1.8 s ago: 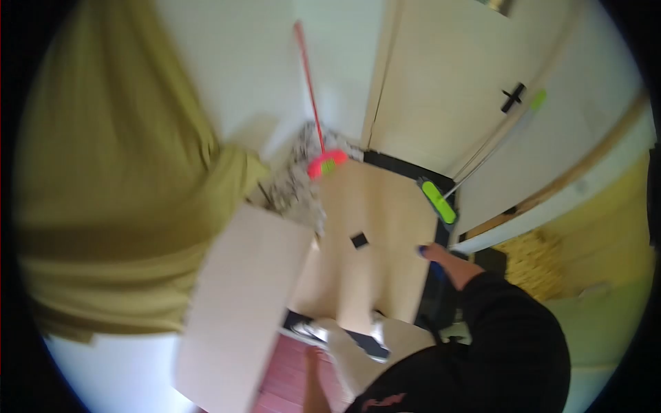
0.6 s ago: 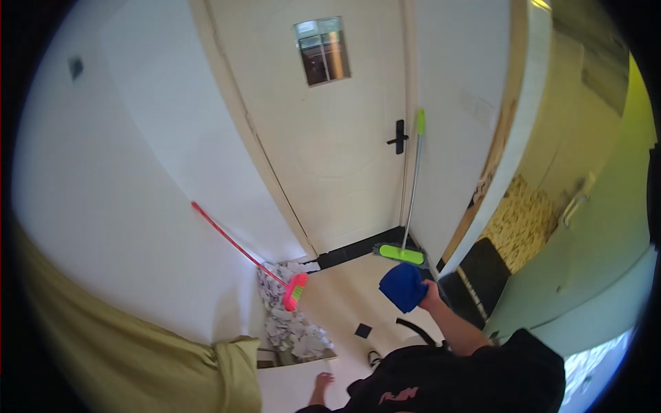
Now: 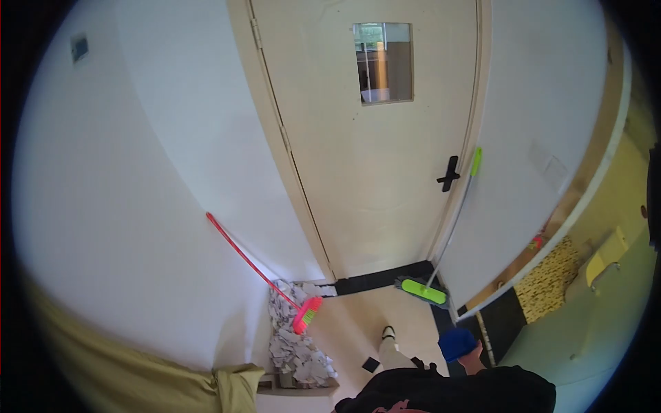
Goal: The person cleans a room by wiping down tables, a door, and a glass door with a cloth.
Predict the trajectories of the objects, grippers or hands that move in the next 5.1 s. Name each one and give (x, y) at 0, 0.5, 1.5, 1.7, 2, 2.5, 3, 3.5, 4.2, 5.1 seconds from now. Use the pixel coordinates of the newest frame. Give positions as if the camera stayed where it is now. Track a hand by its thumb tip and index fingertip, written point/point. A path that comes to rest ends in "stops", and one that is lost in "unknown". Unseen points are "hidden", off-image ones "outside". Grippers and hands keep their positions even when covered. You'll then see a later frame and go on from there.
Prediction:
blue cleaning cloth: (456, 344) (402, 221) (317, 103) (319, 49) (319, 114) (309, 81) (337, 64) (344, 75) (374, 38) (374, 39)
left hand: (362, 384)/(361, 383) (333, 293)/(333, 294) (301, 116)/(297, 105) (301, 119)/(298, 108) (299, 134)/(294, 118) (298, 134)/(291, 120) (303, 122)/(307, 120) (314, 109)/(315, 109) (360, 78)/(354, 68) (359, 78)/(353, 68)
right hand: (478, 340)/(465, 333) (421, 214)/(405, 215) (313, 121)/(307, 99) (311, 76)/(311, 55) (314, 131)/(306, 114) (308, 103)/(299, 82) (327, 86)/(328, 66) (337, 96)/(336, 74) (370, 60)/(368, 40) (369, 55)/(369, 35)

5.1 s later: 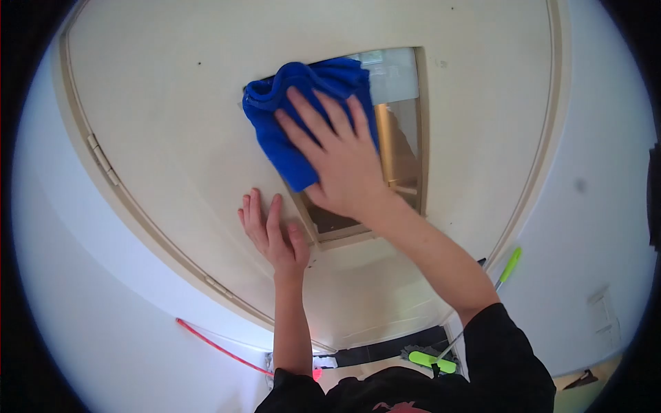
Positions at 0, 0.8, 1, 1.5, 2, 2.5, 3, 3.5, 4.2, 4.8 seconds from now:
blue cleaning cloth: (308, 114) (376, 160) (367, 112) (349, 236) (380, 237) (478, 206) (492, 136) (455, 167) (532, 72) (463, 87)
left hand: (290, 222)/(275, 196) (290, 236)/(293, 213) (291, 236)/(293, 213) (286, 237)/(290, 215) (305, 259)/(297, 243) (396, 248)/(391, 232) (411, 238)/(408, 219) (406, 239)/(408, 221) (428, 239)/(430, 222) (429, 241)/(430, 223)
right hand: (301, 166)/(288, 110) (360, 196)/(370, 150) (367, 159)/(354, 113) (335, 273)/(341, 236) (360, 268)/(370, 240) (443, 230)/(463, 205) (466, 181)/(474, 142) (445, 199)/(445, 164) (492, 106)/(509, 71) (448, 133)/(453, 78)

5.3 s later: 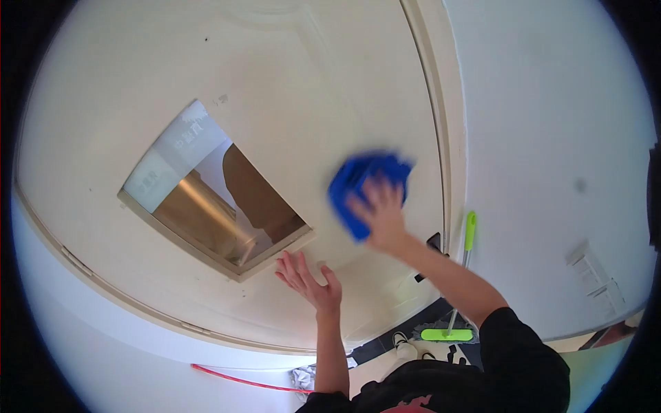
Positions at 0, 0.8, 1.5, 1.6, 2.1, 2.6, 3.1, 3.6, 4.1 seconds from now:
blue cleaning cloth: (367, 189) (404, 103) (219, 303) (192, 313) (244, 302) (406, 203) (373, 246) (414, 229) (251, 313)
left hand: (321, 266)/(300, 252) (296, 286)/(280, 270) (201, 334)/(187, 322) (192, 342)/(178, 328) (207, 331)/(190, 323) (228, 311)/(209, 304) (231, 307)/(208, 305) (239, 315)/(217, 310) (229, 342)/(215, 335)
right hand: (357, 219)/(345, 191) (379, 143)/(380, 110) (220, 323)/(204, 307) (200, 331)/(184, 316) (249, 319)/(235, 304) (380, 230)/(394, 205) (367, 267)/(365, 248) (389, 245)/(407, 228) (253, 332)/(241, 318)

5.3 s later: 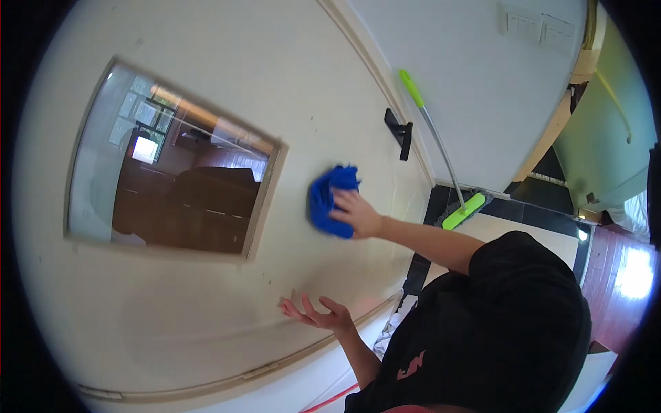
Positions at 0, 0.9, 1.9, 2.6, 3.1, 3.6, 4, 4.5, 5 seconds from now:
blue cleaning cloth: (334, 200) (386, 101) (314, 336) (307, 303) (381, 99) (397, 112) (385, 137) (341, 298) (564, 285)
left hand: (319, 298)/(302, 294) (320, 260)/(296, 266) (308, 360)/(290, 362) (308, 348)/(288, 352) (338, 255)/(315, 253) (332, 241)/(309, 245) (331, 255)/(311, 255) (335, 321)/(317, 319) (420, 297)/(422, 296)
right hand: (339, 235)/(324, 213) (376, 117)/(382, 100) (335, 346)/(310, 347) (335, 309)/(305, 318) (380, 127)/(375, 102) (388, 129)/(393, 111) (380, 163)/(381, 136) (360, 313)/(342, 300) (563, 286)/(560, 287)

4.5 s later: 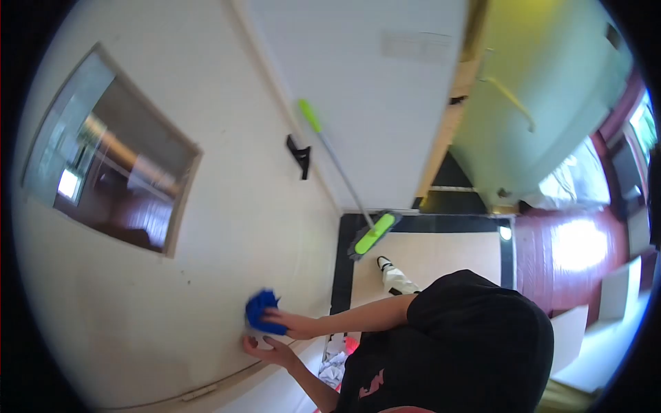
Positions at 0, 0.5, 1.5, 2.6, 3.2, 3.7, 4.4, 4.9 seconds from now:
blue cleaning cloth: (264, 313) (491, 266) (585, 205) (600, 100) (602, 102) (596, 100) stops
left hand: (263, 335)/(246, 337) (345, 309)/(347, 308) (495, 244)/(493, 246) (574, 141)/(574, 140) (600, 100)/(600, 90) (602, 100)/(598, 86) (594, 99)/(592, 84) (595, 99)/(593, 84)
right hand: (286, 327)/(266, 315) (490, 266)/(488, 269) (592, 216)/(585, 206) (592, 103)/(599, 93) (599, 115)/(602, 100) (593, 113)/(596, 98) (599, 118)/(597, 103) (589, 103)/(593, 95)

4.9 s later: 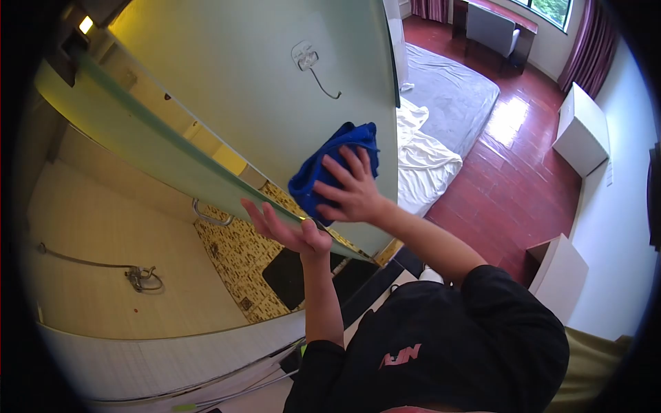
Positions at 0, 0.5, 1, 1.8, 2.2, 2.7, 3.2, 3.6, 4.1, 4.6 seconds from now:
blue cleaning cloth: (334, 170) (364, 156) (371, 139) outside outside (242, 50) (233, 85) (357, 148) (383, 71) (372, 14)
left hand: (302, 222)/(260, 202) (339, 186)/(314, 167) (331, 172)/(301, 153) (271, 137)/(203, 138) (278, 169)/(205, 150) (261, 244)/(192, 184) (265, 237)/(206, 179) (304, 230)/(244, 194) (348, 172)/(325, 148) (341, 166)/(317, 149)
right hand: (316, 202)/(307, 177) (355, 184)/(341, 171) (370, 168)/(354, 153) outside (232, 42)/outside (256, 127)/(199, 104) (257, 157)/(176, 125) (348, 183)/(331, 152) (369, 104)/(352, 69) (353, 52)/(344, 1)

